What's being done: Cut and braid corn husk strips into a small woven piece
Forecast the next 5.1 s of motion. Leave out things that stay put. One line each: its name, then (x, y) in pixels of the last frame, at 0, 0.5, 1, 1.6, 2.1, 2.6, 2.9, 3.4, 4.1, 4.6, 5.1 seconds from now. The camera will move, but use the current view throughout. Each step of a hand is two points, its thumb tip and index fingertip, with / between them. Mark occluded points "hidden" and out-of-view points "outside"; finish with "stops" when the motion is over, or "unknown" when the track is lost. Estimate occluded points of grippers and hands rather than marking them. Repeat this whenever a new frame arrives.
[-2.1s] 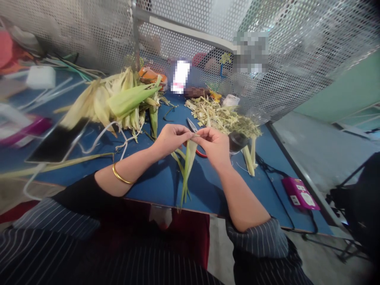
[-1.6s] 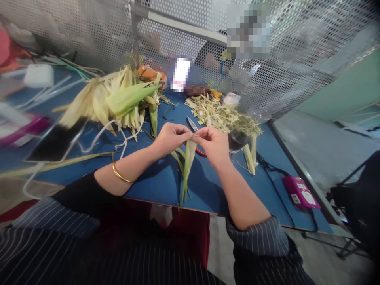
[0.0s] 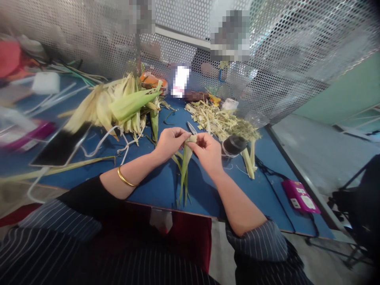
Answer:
green corn husk strip bundle: (186, 157) (189, 155) (189, 152) (186, 150) (184, 150) (188, 146) (187, 144) (189, 143) (189, 140) (192, 140) (184, 139)

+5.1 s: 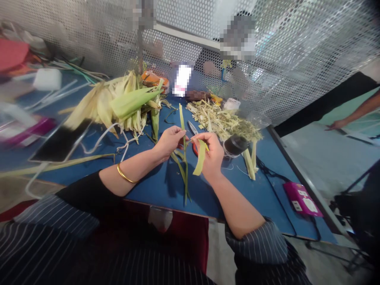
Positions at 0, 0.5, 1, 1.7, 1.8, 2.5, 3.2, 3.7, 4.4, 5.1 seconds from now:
green corn husk strip bundle: (184, 138) (171, 125) (183, 133) (192, 134) (192, 133) (191, 128) (202, 140) (199, 129) (198, 139) (201, 140)
left hand: (187, 131)/(185, 135) (174, 123)/(172, 126) (189, 133)/(188, 133) (194, 140)/(190, 138) (194, 139)/(190, 138) (182, 121)/(181, 126) (197, 143)/(202, 150) (195, 136)/(197, 142) (197, 141)/(201, 148) (200, 136)/(199, 154)
right hand: (196, 140)/(196, 141) (223, 144)/(220, 147) (203, 134)/(202, 136) (194, 139)/(197, 148) (194, 139)/(197, 148) (207, 134)/(206, 139) (218, 131)/(206, 123) (209, 131)/(207, 132) (199, 137)/(199, 142) (198, 137)/(197, 140)

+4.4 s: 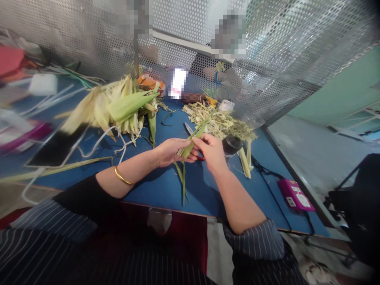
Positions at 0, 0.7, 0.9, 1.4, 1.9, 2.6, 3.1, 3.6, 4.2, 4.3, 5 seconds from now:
green corn husk strip bundle: (194, 140) (197, 141) (199, 139) (193, 150) (184, 155) (174, 150) (165, 138) (167, 148) stops
narrow corn husk strip: (184, 169) (184, 169) (184, 169) (184, 169) (184, 169) (184, 169) (183, 161) (195, 140) (193, 141) (193, 138) (200, 135)
left hand: (193, 142)/(197, 149) (196, 137)/(196, 154) (196, 142)/(190, 153) (197, 141)/(198, 154) (194, 148)/(195, 154) (189, 142)/(189, 147) (176, 125)/(177, 128) (183, 135)/(182, 138) (185, 139)/(181, 145) (183, 135)/(180, 141) (183, 136)/(183, 141)
right hand: (195, 138)/(196, 143) (194, 138)/(193, 141) (199, 134)/(198, 138) (204, 132)/(204, 137) (205, 132)/(203, 138) (224, 125)/(219, 127) (182, 157)/(185, 158) (200, 139)/(192, 138) (197, 140)/(192, 138) (200, 138)/(197, 136) (205, 130)/(203, 131)

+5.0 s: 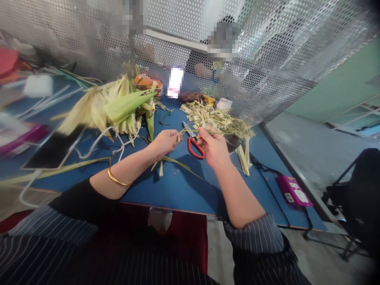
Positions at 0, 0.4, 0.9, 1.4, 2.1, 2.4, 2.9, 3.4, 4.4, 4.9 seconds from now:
green corn husk strip bundle: (167, 147) (165, 149) (176, 155) (176, 152) (178, 150) (168, 137) (169, 139) (172, 143) (178, 152) (181, 150)
narrow corn husk strip: (197, 134) (207, 135) (182, 150) hidden hidden hidden hidden hidden hidden hidden
narrow corn husk strip: (181, 165) (181, 165) (181, 165) (181, 165) (181, 165) (181, 165) (185, 149) (191, 128) hidden hidden
left hand: (181, 135)/(182, 141) (183, 136)/(182, 142) (189, 142)/(192, 148) (190, 140)/(189, 145) (192, 143)/(192, 147) (177, 127)/(179, 131) (180, 132)/(181, 136) (182, 133)/(183, 138) (189, 142)/(189, 145) (193, 140)/(193, 146)
right hand: (203, 129)/(201, 130) (227, 121)/(223, 127) (186, 141)/(187, 146) (191, 136)/(192, 143) (193, 135)/(196, 140) (177, 152)/(182, 150) (192, 144)/(187, 146) (197, 136)/(199, 134) (186, 142)/(188, 143) (196, 134)/(197, 139)

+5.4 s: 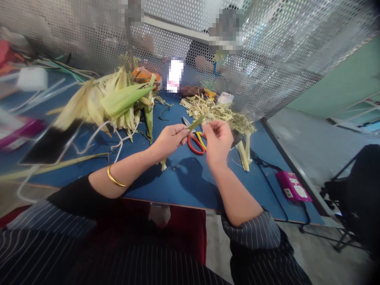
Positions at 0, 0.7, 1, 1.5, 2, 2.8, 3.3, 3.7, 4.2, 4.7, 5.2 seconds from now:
green corn husk strip bundle: (183, 135) (201, 132) (202, 130) (201, 131) (200, 134) (201, 132) (199, 132) (196, 131) (193, 132) (179, 130) (178, 131)
black spool of white thread: (235, 138) (235, 138) (235, 138) (235, 138) (235, 138) (235, 138) (235, 138) (235, 138) (235, 138) (230, 138) (242, 125)
left hand: (190, 131)/(193, 138) (196, 140)/(192, 148) (193, 140)/(190, 146) (188, 146)/(187, 149) (192, 135)/(193, 147) (210, 135)/(208, 140) (203, 130)/(198, 139) (202, 131)/(195, 141) (200, 132)/(196, 140) (189, 126)/(186, 134) (189, 126)/(187, 135)
right hand: (205, 124)/(209, 125) (216, 119)/(212, 122) (218, 119)/(214, 122) (222, 118)/(217, 122) (223, 118)/(219, 122) (211, 122)/(208, 124) (210, 124)/(208, 125) (206, 126)/(204, 127) (208, 124)/(205, 126) (224, 131)/(237, 127) (241, 132)/(240, 114)

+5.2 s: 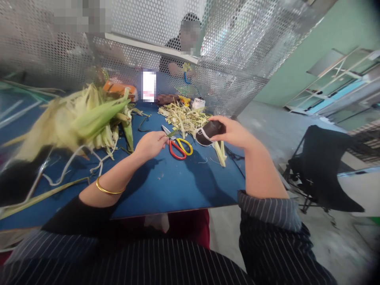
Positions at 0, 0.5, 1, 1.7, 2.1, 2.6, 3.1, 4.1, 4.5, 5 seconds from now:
green corn husk strip bundle: (157, 143) (159, 141) (153, 142) (154, 146) (159, 149) (147, 141) (145, 139) (144, 138) (143, 139) (138, 134)
black spool of white thread: (210, 132) (212, 145) (211, 151) stops
red and yellow scissors: (172, 139) (172, 139) (172, 139) (172, 139) (172, 139) (172, 139) (174, 139) (195, 164) (189, 153) (187, 158)
left hand: (167, 137)/(167, 146) (167, 138)/(167, 146) (166, 133)/(167, 138) (168, 136)/(169, 141) (172, 141)/(171, 145) (159, 132)/(159, 136) (156, 129)/(155, 133) (156, 129)/(154, 132) (156, 129)/(155, 131) (149, 121)/(148, 125)
right hand: (212, 137)/(209, 121) (214, 150)/(209, 134) (192, 134)/(192, 135) (193, 138)/(194, 141) (179, 147)/(178, 148) (200, 138)/(197, 135) (181, 150)/(179, 144) (202, 170)/(193, 171) (194, 150)/(188, 159) (188, 169)/(192, 161)

